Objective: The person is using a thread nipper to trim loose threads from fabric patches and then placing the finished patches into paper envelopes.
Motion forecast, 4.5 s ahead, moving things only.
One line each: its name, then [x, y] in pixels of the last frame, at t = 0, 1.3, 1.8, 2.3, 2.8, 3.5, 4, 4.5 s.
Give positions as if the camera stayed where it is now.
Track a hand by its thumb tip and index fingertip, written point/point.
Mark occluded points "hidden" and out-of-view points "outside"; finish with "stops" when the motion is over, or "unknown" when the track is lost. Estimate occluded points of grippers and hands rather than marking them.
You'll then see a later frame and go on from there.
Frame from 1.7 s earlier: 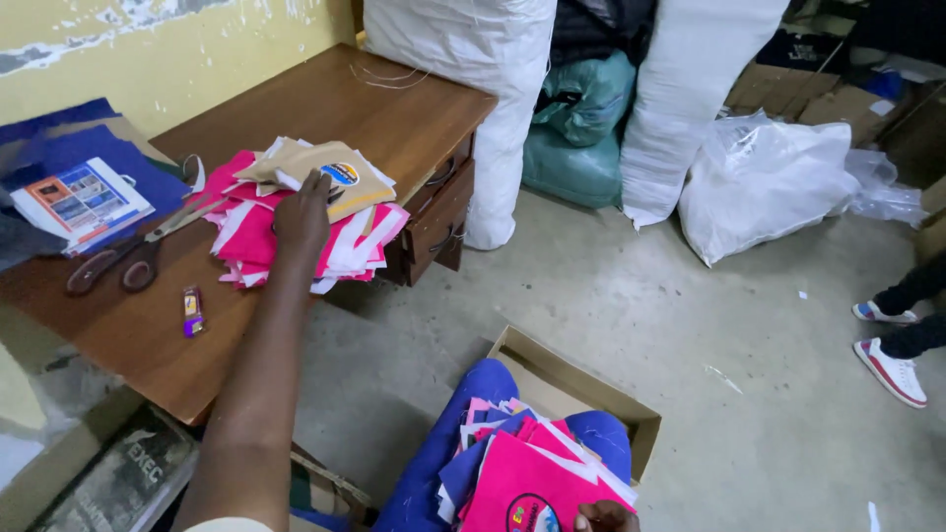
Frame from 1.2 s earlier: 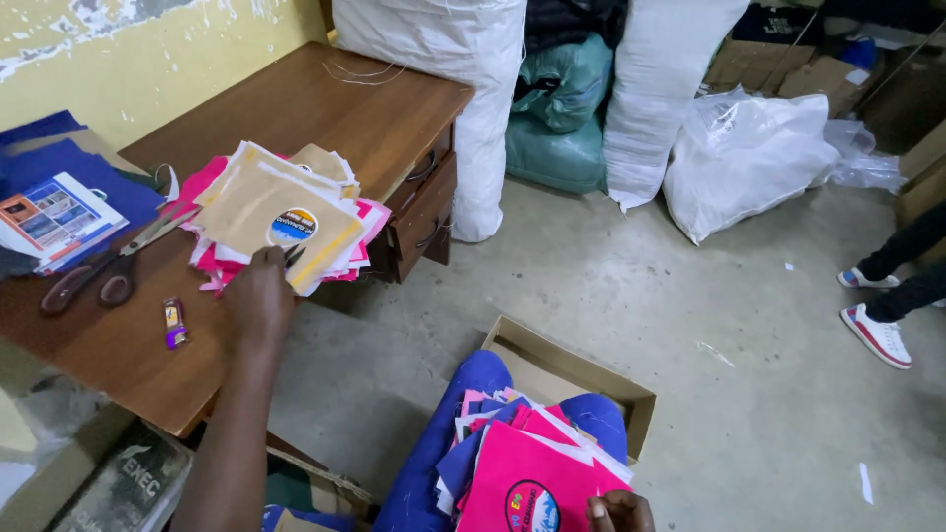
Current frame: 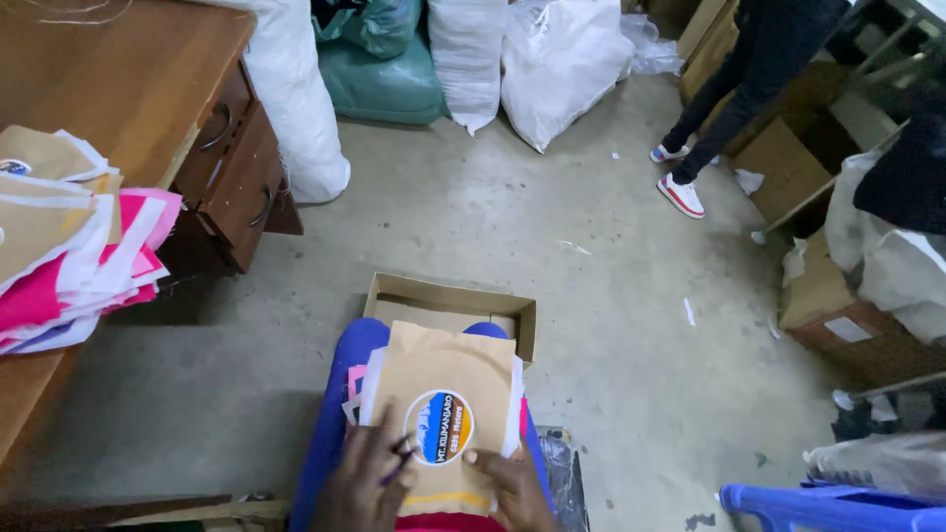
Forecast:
tan fabric patch with round Kilimanjaro logo: [442, 415] [451, 443] [451, 451] [453, 440] [453, 446] stops
small thread nipper: [399, 463] [449, 451] [442, 452] [450, 453] [454, 464] [453, 469] [448, 468] [452, 460]
left hand: [400, 463]/[383, 403] [431, 480]/[444, 448] [434, 476]/[433, 446] [432, 489]/[442, 456] [427, 497]/[447, 464] [425, 499]/[448, 471] [420, 491]/[442, 466] [425, 481]/[446, 457]
right hand: [472, 464]/[477, 411] [485, 440]/[484, 408] [486, 443]/[476, 422] [488, 429]/[484, 403] [486, 432]/[475, 413] [483, 438]/[474, 424] [475, 441]/[473, 416] [475, 444]/[470, 413]

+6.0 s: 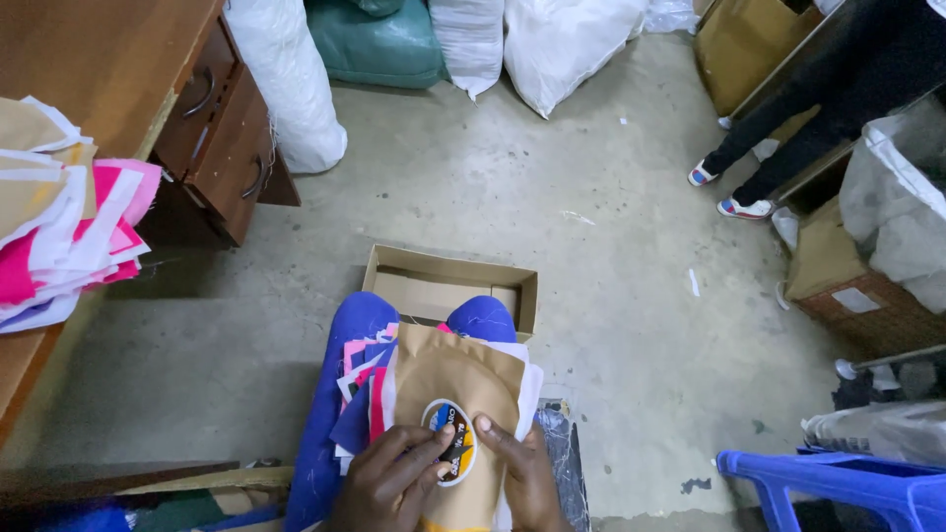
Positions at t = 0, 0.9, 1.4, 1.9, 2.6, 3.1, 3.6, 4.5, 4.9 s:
tan fabric patch with round Kilimanjaro logo: [460, 426] [461, 430] [460, 429] [456, 431] [461, 428] [473, 411] [475, 407] [474, 397] [489, 379]
small thread nipper: [455, 448] [458, 455] [453, 442] [453, 448] [462, 475] [457, 467] [461, 463] [457, 464] [455, 445]
left hand: [440, 471]/[448, 435] [438, 475]/[455, 447] [435, 463]/[449, 439] [438, 465]/[450, 438] [439, 494]/[456, 463] [435, 481]/[449, 452] [443, 480]/[454, 449] [440, 481]/[449, 447] [441, 467]/[444, 432]
right hand: [485, 427]/[471, 405] [484, 428]/[472, 405] [484, 427]/[475, 400] [485, 425]/[476, 396] [486, 416]/[473, 408] [498, 413]/[500, 392] [500, 415]/[503, 391] [510, 414]/[515, 392] [525, 426]/[519, 393]

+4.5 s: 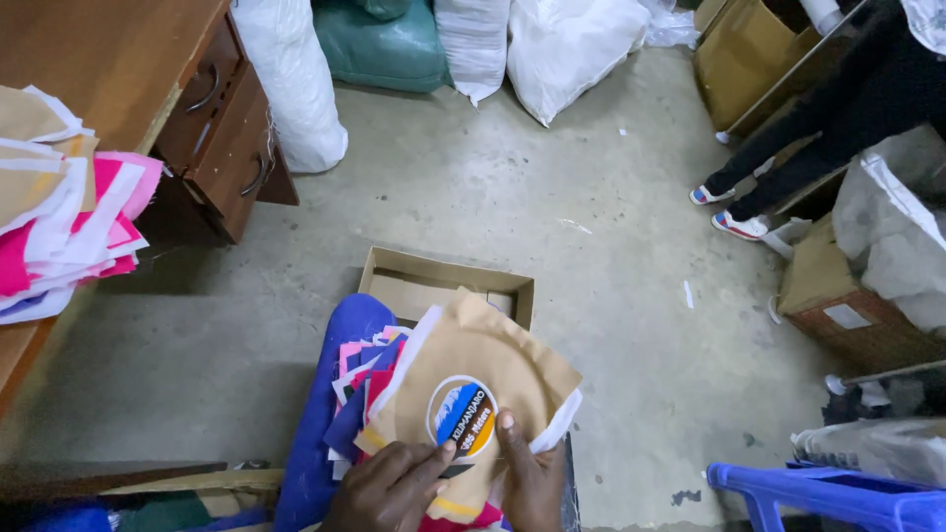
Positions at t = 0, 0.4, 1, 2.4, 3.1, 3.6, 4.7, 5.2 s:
tan fabric patch with round Kilimanjaro logo: [471, 402] [487, 384] [498, 389] [477, 381] [485, 380] [488, 379] [491, 385] [478, 378]
small thread nipper: [454, 468] [452, 450] [455, 439] [444, 425] [445, 433] [447, 434] [444, 439] [436, 432]
left hand: [435, 486]/[446, 452] [437, 472]/[442, 437] [439, 468]/[445, 427] [430, 449]/[434, 423] [429, 459]/[434, 416] [429, 462]/[435, 420] [429, 461]/[439, 420] [428, 452]/[428, 415]
right hand: [508, 420]/[513, 397] [522, 432]/[516, 399] [520, 441]/[492, 429] [510, 429]/[500, 394] [520, 430]/[504, 397] [525, 431]/[503, 400] [523, 437]/[510, 400] [517, 425]/[493, 395]

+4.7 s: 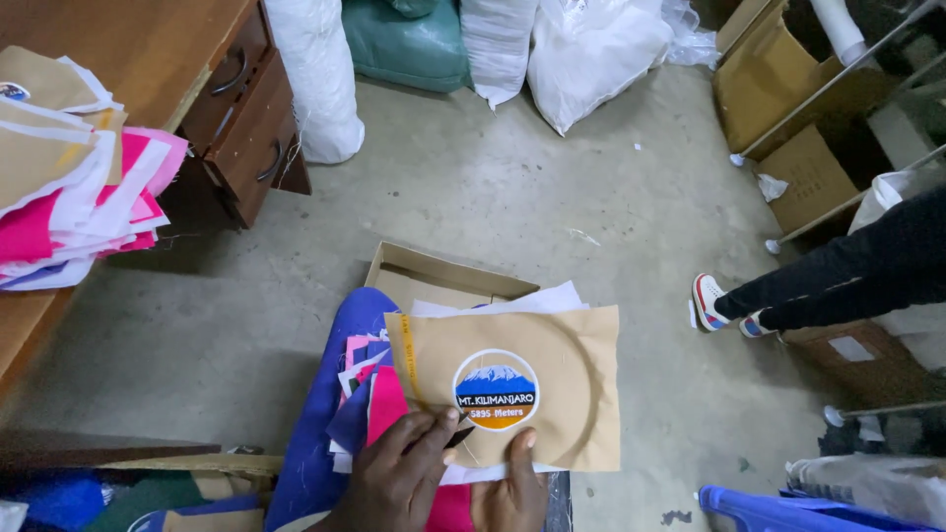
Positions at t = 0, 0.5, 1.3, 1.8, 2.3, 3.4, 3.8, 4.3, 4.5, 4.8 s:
tan fabric patch with round Kilimanjaro logo: [504, 387] [490, 379] [492, 379] [491, 383] [488, 382] [489, 376] [485, 383] [474, 381] [482, 386] [487, 386]
small thread nipper: [457, 436] [449, 429] [449, 425] [445, 426] [443, 428] [439, 416] stops
left hand: [441, 457]/[453, 417] [439, 448]/[443, 411] [429, 443]/[434, 418] [430, 447]/[438, 423] [426, 443]/[434, 421] [420, 439]/[426, 410] [428, 436]/[429, 407] [428, 440]/[432, 418] [421, 436]/[423, 412] [428, 434]/[425, 412]
right hand: [533, 440]/[521, 404] [527, 429]/[504, 397] [536, 432]/[523, 398] [533, 431]/[519, 394] [534, 427]/[515, 388] [545, 421]/[515, 385] [538, 424]/[498, 391] [534, 415]/[494, 385] [540, 419]/[496, 388] [543, 419]/[502, 390]

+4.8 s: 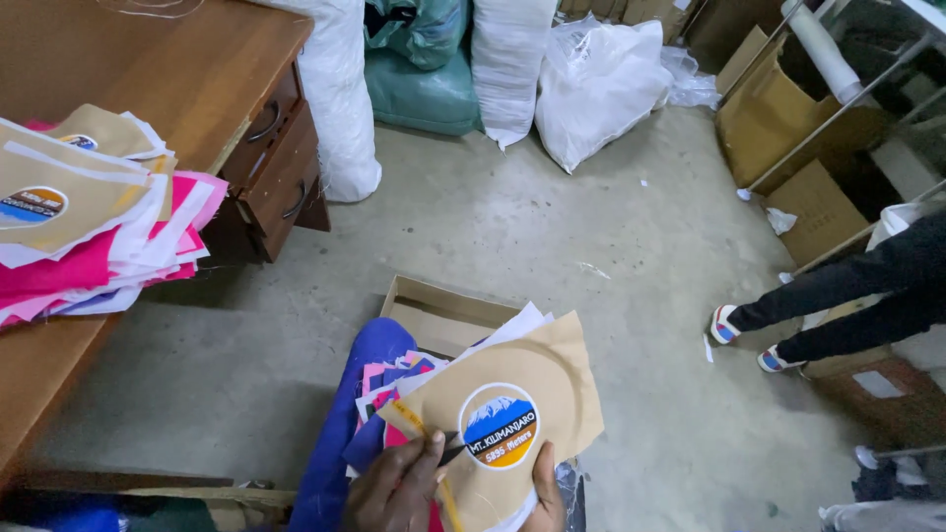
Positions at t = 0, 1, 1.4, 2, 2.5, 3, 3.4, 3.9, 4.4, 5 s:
tan fabric patch with round Kilimanjaro logo: [498, 418] [499, 427] [491, 433] [490, 438] [486, 438] [489, 442] [488, 447] [470, 422] [488, 425] [491, 441]
small thread nipper: [449, 449] [446, 446] [457, 451] [455, 451] [454, 449] [444, 442] [445, 442] [457, 466] [453, 487] [452, 476]
left hand: [441, 465]/[438, 442] [439, 467]/[436, 437] [450, 475]/[447, 445] [450, 471]/[446, 444] [449, 468]/[446, 445] [438, 464]/[433, 432] [438, 464]/[435, 440] [435, 483]/[449, 453] [447, 497]/[458, 464] [457, 501]/[468, 471]
right hand: [555, 452]/[514, 422] [550, 455]/[509, 429] [540, 455]/[488, 431] [542, 459]/[494, 430] [538, 456]/[490, 428] [538, 450]/[500, 426] [539, 458]/[496, 433] [520, 438]/[491, 422] [497, 476]/[512, 420] [508, 482]/[520, 433]

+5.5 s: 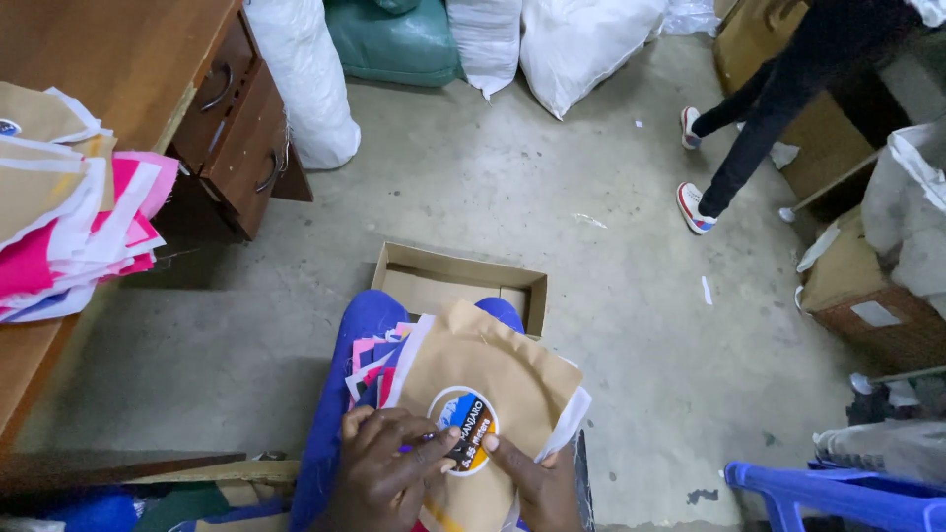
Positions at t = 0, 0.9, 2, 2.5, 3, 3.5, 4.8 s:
small thread nipper: [435, 437] [434, 438] [412, 443] [413, 447] stops
left hand: [437, 465]/[453, 440] [438, 462]/[454, 438] [419, 472]/[431, 439] [422, 477]/[434, 444] stops
right hand: [491, 447]/[508, 398] [488, 443]/[505, 397] [502, 431]/[481, 415] [499, 436]/[501, 395] [499, 434]/[497, 397] [498, 434]/[499, 397] [508, 430]/[527, 383]

